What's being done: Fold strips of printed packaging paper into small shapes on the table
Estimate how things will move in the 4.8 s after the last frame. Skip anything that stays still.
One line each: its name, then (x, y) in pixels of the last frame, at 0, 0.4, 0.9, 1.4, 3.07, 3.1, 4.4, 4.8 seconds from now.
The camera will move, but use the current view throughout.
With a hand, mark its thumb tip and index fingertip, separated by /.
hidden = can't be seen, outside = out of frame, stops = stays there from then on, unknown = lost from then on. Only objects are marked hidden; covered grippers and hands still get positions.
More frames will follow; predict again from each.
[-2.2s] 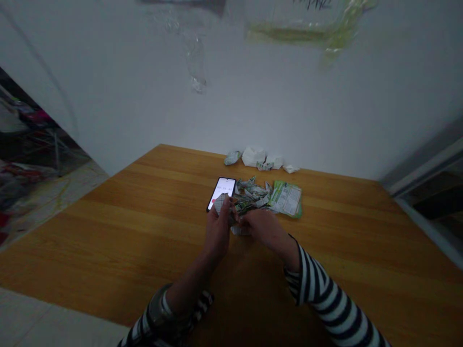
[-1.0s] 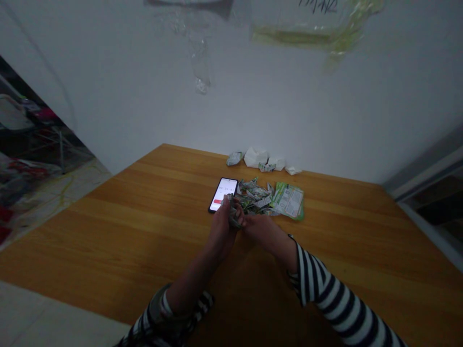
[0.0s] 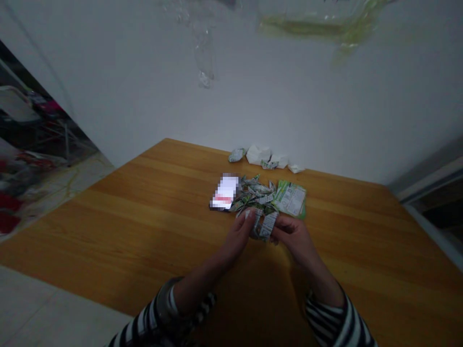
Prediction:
folded bundle of printed paper strips: (255, 222) (256, 221) (260, 225) (221, 202) (249, 215) (250, 215) (229, 208) (233, 209)
left hand: (254, 212)/(262, 219) (256, 214)/(264, 220) (269, 227)/(268, 222) (221, 189)/(228, 195) unknown
right hand: (265, 228)/(265, 231) (267, 230)/(265, 230) (258, 234)/(255, 226) (266, 211)/(262, 211) (254, 223)/(250, 227) (254, 223)/(250, 227) (271, 205)/(268, 206) (270, 202)/(269, 205)

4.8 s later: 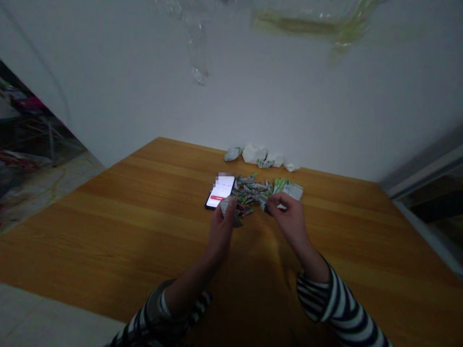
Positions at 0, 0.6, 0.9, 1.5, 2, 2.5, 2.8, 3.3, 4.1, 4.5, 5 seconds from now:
folded bundle of printed paper strips: (229, 209) (237, 211) (238, 213) (239, 214) (241, 215) (210, 205) (217, 208) (234, 215) (241, 218) (241, 219) (248, 220)
printed packaging paper strip: (265, 205) (251, 215) (252, 215) (254, 217) hidden hidden hidden hidden hidden hidden hidden
printed packaging paper strip: hidden hidden hidden hidden hidden (240, 213) (237, 205) (245, 205) (254, 221) (255, 220) hidden
left hand: (233, 199)/(241, 207) (238, 204)/(245, 208) (240, 205)/(245, 210) (242, 207)/(247, 210) (246, 212)/(247, 214) (200, 191)/(211, 193) (208, 193)/(221, 198) (229, 199)/(239, 204) (245, 210)/(249, 212) (244, 211)/(249, 213) (251, 215)/(253, 217)
right hand: (266, 201)/(266, 204) (251, 214)/(253, 217) (253, 214)/(254, 218) (253, 216)/(256, 222) (245, 222)/(240, 225) (250, 209)/(246, 210) (245, 211)/(241, 212) (247, 212)/(247, 220) (250, 224)/(250, 223) (252, 226)/(251, 225) (246, 229)/(245, 224)

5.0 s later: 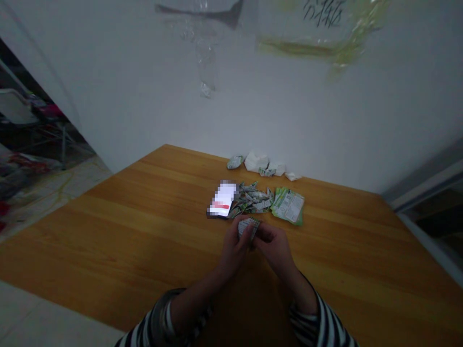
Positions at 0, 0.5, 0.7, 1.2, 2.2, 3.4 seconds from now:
folded bundle of printed paper strips: (249, 228) (260, 226) (260, 230) (261, 233) stops
left hand: (252, 224)/(254, 226) (253, 224)/(257, 219) (257, 230)/(259, 220) (258, 233)/(261, 225) (259, 236)/(261, 228) (260, 238)/(260, 228)
right hand: (247, 238)/(246, 233) (264, 233)/(260, 233) (268, 235)/(262, 236) (267, 238)/(265, 244) stops

